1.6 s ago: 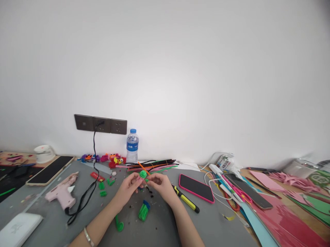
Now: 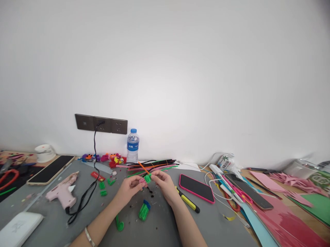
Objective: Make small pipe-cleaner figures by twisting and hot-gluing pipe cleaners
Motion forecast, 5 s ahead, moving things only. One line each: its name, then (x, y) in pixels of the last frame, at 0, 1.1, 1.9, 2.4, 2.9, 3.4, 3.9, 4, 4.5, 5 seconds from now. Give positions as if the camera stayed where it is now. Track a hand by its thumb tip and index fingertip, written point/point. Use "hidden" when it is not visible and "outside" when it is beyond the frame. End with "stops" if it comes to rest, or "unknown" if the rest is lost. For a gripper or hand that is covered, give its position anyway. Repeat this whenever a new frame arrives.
left hand: (146, 182)/(146, 184) (145, 181)/(145, 182) (143, 178)/(144, 178) stops

